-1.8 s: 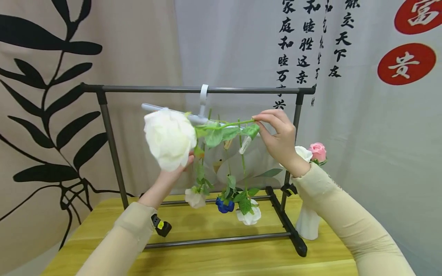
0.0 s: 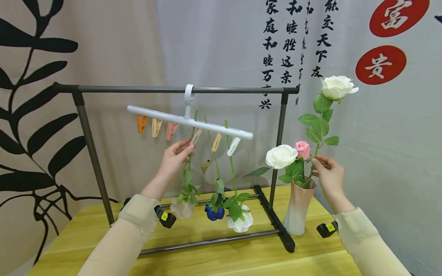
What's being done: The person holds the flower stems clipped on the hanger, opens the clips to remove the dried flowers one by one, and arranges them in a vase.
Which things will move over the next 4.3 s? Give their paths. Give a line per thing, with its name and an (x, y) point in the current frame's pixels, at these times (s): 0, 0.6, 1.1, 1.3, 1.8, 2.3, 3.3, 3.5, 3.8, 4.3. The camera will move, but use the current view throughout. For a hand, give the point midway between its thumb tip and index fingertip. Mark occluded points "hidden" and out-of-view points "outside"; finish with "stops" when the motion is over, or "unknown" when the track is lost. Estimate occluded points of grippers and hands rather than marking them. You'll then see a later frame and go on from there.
white rose with leafy stem: (325, 117) (324, 133) (320, 140) (320, 141) (316, 151) (317, 157) stops
pale pink rose with leafy stem: (186, 186) (190, 188) (191, 188) (193, 188) (194, 189) (195, 189) (195, 188) (194, 189) (191, 192) (192, 195)
left hand: (188, 142) (190, 143) (190, 143) (190, 144) (191, 144) (190, 144) (192, 152) (191, 155) stops
right hand: (309, 157) (309, 171) (307, 175) (307, 176) (308, 178) (313, 173) (220, 147) (205, 139) (198, 135) (195, 133)

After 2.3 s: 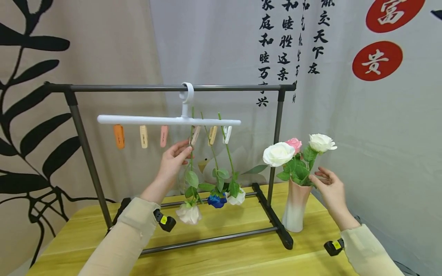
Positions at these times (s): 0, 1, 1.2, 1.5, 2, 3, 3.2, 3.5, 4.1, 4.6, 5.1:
pale pink rose with leafy stem: (191, 189) (191, 188) (190, 189) (188, 192) (189, 195) (192, 225) (192, 225) (193, 225) (188, 227) (188, 237) (191, 242)
left hand: (187, 143) (189, 151) (188, 155) (187, 157) (189, 158) (191, 184) (191, 184) (191, 184) (189, 184) (195, 190) (205, 197)
right hand: (311, 170) (216, 146) (201, 138) (194, 134) (191, 131) (193, 131) (194, 130) (194, 135) (199, 163) (193, 184) (204, 188)

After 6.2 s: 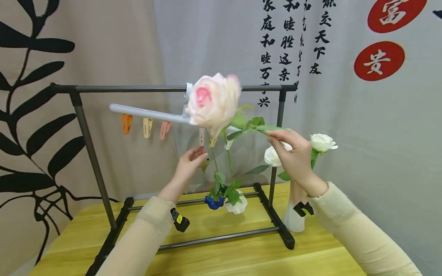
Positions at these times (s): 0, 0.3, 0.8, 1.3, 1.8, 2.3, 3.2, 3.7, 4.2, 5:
pale pink rose with leafy stem: (233, 117) (281, 89) (373, 56) (351, 97) (352, 99) (339, 116) (340, 147) (346, 149) (338, 147) (324, 157)
blue rose with leafy stem: (217, 189) (217, 189) (213, 192) (220, 193) (222, 193) (221, 195) (225, 192) (223, 198) stops
right hand: (264, 136) (284, 131) (322, 112) (322, 145) (322, 146) (316, 158) (309, 178) (315, 174) (314, 170) (316, 178)

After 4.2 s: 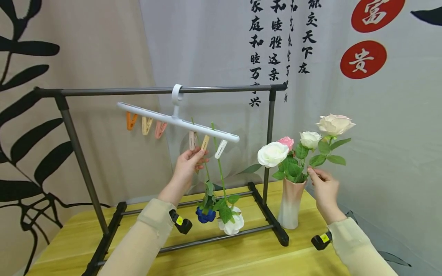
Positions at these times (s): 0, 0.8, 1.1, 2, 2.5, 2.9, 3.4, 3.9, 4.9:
pale pink rose with leafy stem: (327, 144) (314, 154) (313, 155) (317, 160) stops
left hand: (200, 149) (200, 149) (200, 150) (197, 150) (197, 151) (197, 150) (198, 150) (196, 151) (202, 158)
right hand: (305, 168) (307, 175) (310, 172) (328, 156) (311, 171) (309, 169) (313, 171) (308, 160) (209, 152)

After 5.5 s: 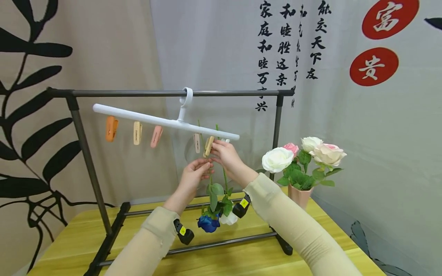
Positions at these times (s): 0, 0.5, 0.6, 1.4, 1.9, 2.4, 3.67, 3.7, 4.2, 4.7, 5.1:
blue rose with leafy stem: (212, 202) (211, 203) (211, 203) (208, 227) (205, 226) (203, 235) (196, 253) (194, 254) (230, 183) (287, 146) (320, 131)
white rose with long stem: (227, 203) (227, 203) (227, 203) (227, 203) (227, 203) (227, 203) (227, 203) (227, 203) (227, 203) (238, 190) (244, 194)
left hand: (207, 162) (207, 162) (207, 162) (206, 183) (208, 183) (210, 191) (200, 183) (201, 183) (212, 165) (225, 151) (228, 151)
right hand: (208, 142) (206, 141) (206, 141) (209, 141) (213, 159) (206, 186) (217, 205) (218, 204) (248, 188) (283, 177) (303, 165)

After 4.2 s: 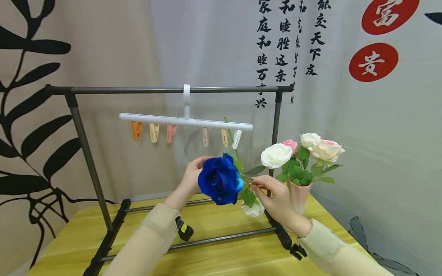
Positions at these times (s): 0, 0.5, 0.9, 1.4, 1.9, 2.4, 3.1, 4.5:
blue rose with leafy stem: (229, 179) (286, 142) (318, 127) (326, 127) (297, 151) (295, 165) (290, 168) (290, 166)
white rose with long stem: (250, 199) (234, 187) (241, 191) (242, 192) (240, 194) (241, 195) (241, 197) (238, 198)
left hand: (211, 162) (224, 148) (227, 148) (228, 149) (227, 151) (227, 152) (225, 153) (224, 155)
right hand: (246, 184) (281, 173) (301, 162) (310, 158) (302, 174) (298, 186) (295, 180) (253, 168)

